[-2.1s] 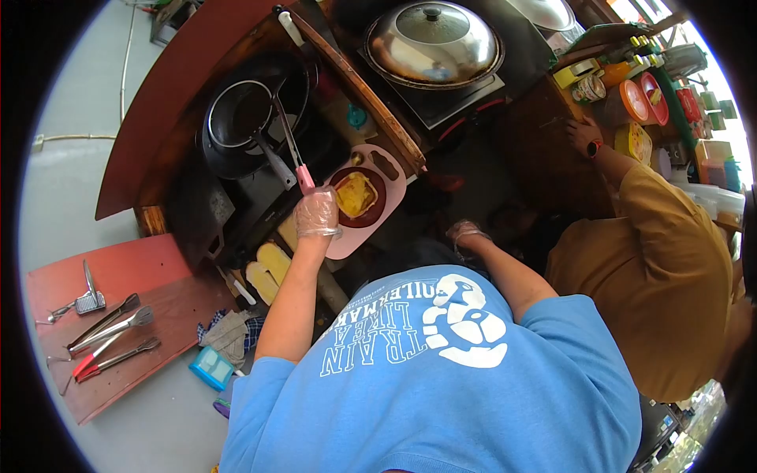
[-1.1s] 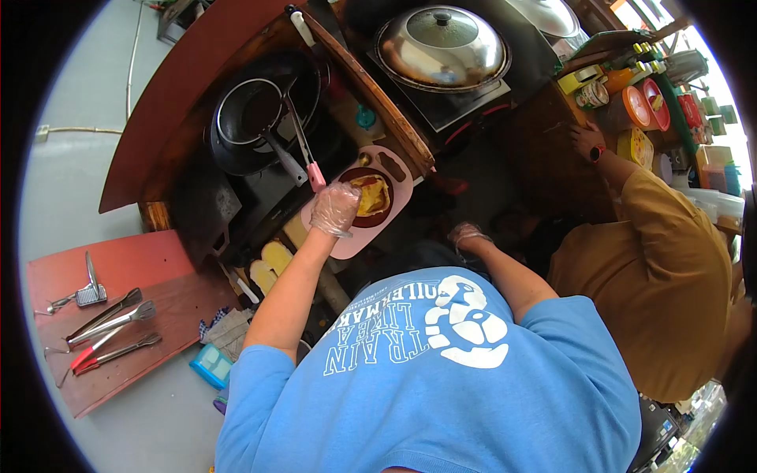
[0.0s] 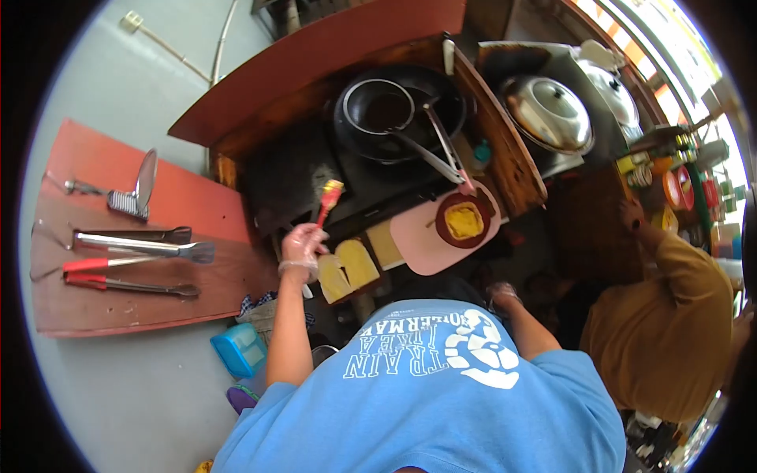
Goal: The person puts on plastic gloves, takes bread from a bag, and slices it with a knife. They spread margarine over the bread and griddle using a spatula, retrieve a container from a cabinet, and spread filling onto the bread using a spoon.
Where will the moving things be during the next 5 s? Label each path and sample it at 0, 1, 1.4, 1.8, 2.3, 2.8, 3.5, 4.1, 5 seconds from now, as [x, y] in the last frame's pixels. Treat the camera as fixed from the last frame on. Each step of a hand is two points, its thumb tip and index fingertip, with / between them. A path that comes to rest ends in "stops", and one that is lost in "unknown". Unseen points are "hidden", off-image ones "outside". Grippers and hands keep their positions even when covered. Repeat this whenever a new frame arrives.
red spatula: [328, 203] [276, 170] [271, 175] [268, 177] [294, 190] [309, 202] [442, 233] [463, 218] [453, 231]
left hand: [320, 231]/[318, 225] [269, 186]/[269, 187] [268, 191]/[266, 192] [265, 201]/[264, 195] [298, 208]/[296, 209] [311, 219]/[311, 223] [442, 253]/[441, 252] [463, 227]/[460, 228] [451, 250]/[427, 237]
right hand: [487, 291]/[488, 291] [502, 324]/[500, 322] [497, 304]/[494, 302] [518, 317]/[517, 314] [545, 270]/[542, 271] [563, 272]/[561, 269] [546, 269]/[547, 268] [557, 278]/[551, 273] [550, 249]/[547, 248]

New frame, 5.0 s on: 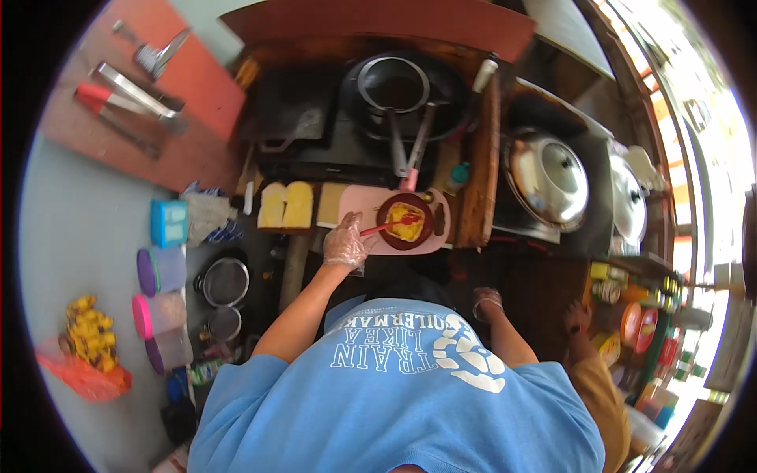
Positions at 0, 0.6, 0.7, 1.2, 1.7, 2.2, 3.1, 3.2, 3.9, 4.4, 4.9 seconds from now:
left hand: [372, 237]/[359, 214] [298, 284]/[293, 276] [286, 278]/[282, 271] [239, 321]/[235, 313] outside outside outside outside outside outside outside
right hand: [479, 299]/[478, 297] [426, 285]/[429, 285] [411, 289]/[411, 288] [338, 265]/[328, 267] [295, 299]/[304, 295] [287, 301]/[292, 298] [280, 306]/[282, 303] [276, 302]/[279, 301] [288, 279]/[293, 279] [304, 268]/[310, 262] [318, 263]/[318, 259]

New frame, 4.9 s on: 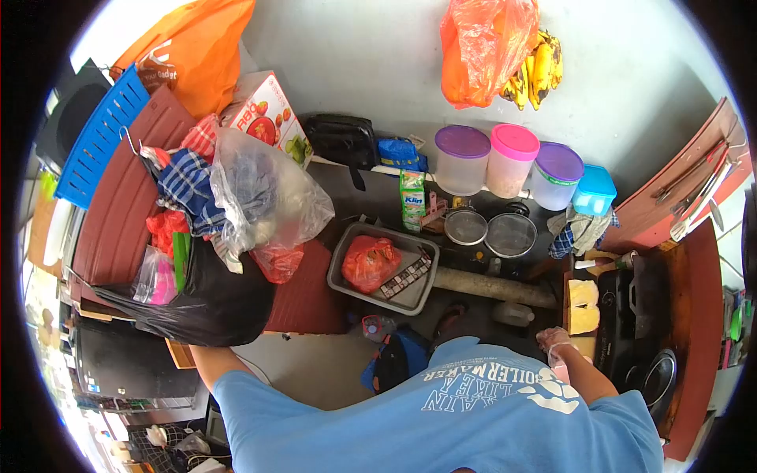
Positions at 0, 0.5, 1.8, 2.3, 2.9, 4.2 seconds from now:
wooden cabinet door: [180, 354] [180, 354] [180, 354] [180, 354] [202, 320] hidden
square orange container of filling: hidden hidden [270, 399] [429, 340] [518, 314] [563, 345]
square pink lid: hidden hidden [256, 394] [426, 317] [516, 295] [556, 332]
left hand: [189, 291]/[192, 288] [189, 304]/[193, 300] [241, 417]/[231, 403] [359, 352]/[350, 334] [211, 335]/[227, 329] [447, 341]/[441, 339]
right hand: [540, 344]/[541, 342] [541, 350]/[540, 350] [447, 315]/[441, 311] [416, 360]/[387, 344] [533, 296]/[492, 303] [606, 342]/[583, 327]

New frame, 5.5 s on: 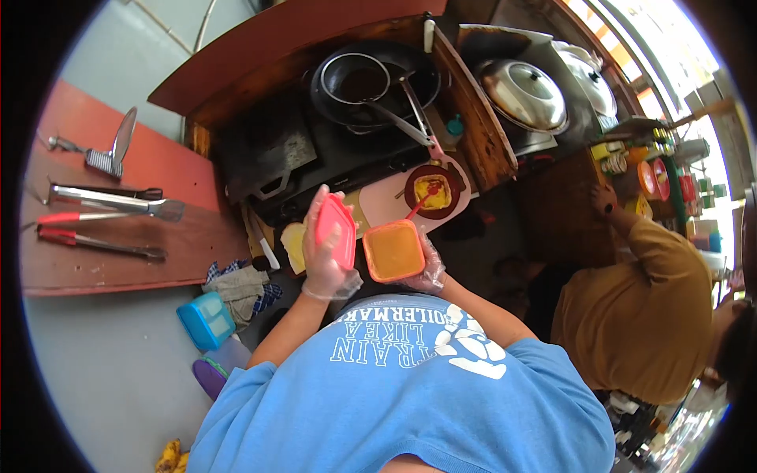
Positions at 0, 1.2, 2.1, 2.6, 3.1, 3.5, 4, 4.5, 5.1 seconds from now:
square orange container of filling: [394, 252] [348, 240] [371, 200] stops
square pink lid: [335, 232] [384, 204] stops
left hand: [342, 229]/[327, 191] [359, 264]/[342, 225] [373, 258]/[371, 247] [538, 213]/[546, 209] [552, 159]/[556, 152] [534, 162]/[532, 155] [537, 158]/[535, 153] [542, 159]/[540, 154] [545, 156]/[545, 151]
right hand: [424, 229]/[390, 232] [378, 227]/[355, 242] [531, 272]/[514, 268] [689, 190]/[686, 189] [675, 215]/[672, 215] [673, 237]/[672, 239] [672, 245]/[673, 249] [679, 241]/[678, 247] [680, 243]/[677, 246]

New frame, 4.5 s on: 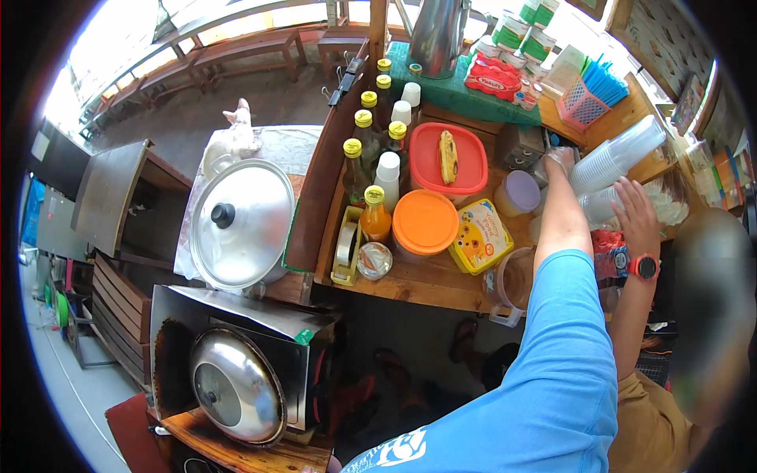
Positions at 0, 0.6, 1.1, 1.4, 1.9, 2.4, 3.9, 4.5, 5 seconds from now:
metal spoon: hidden hidden [575, 130] outside outside outside outside outside outside
left hand: [311, 457]/[304, 456] [309, 454]/[303, 451] [316, 472]/[310, 470] outside outside outside outside outside outside
right hand: [554, 147]/[559, 148] [556, 144]/[556, 148] [602, 145]/[596, 143] outside outside outside outside outside outside

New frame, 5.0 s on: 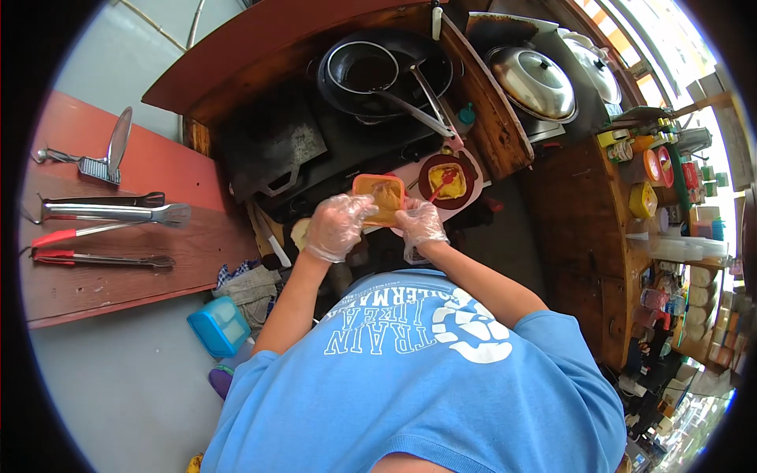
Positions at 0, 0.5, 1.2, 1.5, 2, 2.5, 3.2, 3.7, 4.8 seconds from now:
square orange container of filling: [378, 200] [387, 197] [395, 196] [393, 198] [396, 202] [393, 195] [374, 202] [368, 207] [385, 196]
metal spoon: [376, 201] [385, 211] [397, 208] [401, 206] [388, 210] [391, 214] [364, 203] [362, 211] [309, 229]
left hand: [366, 216]/[372, 211] [369, 223]/[377, 218] [384, 226]/[392, 220] [390, 224]/[397, 220] [373, 220]/[376, 217] [376, 220]/[380, 216] [344, 206]/[349, 204] [342, 223]/[347, 218] [292, 251]/[295, 244]
right hand: [394, 211]/[395, 208] [404, 211]/[403, 206] [413, 209]/[414, 209] [414, 211]/[415, 214] [417, 213]/[419, 214] [411, 208]/[413, 210] [393, 214]/[394, 216] stops

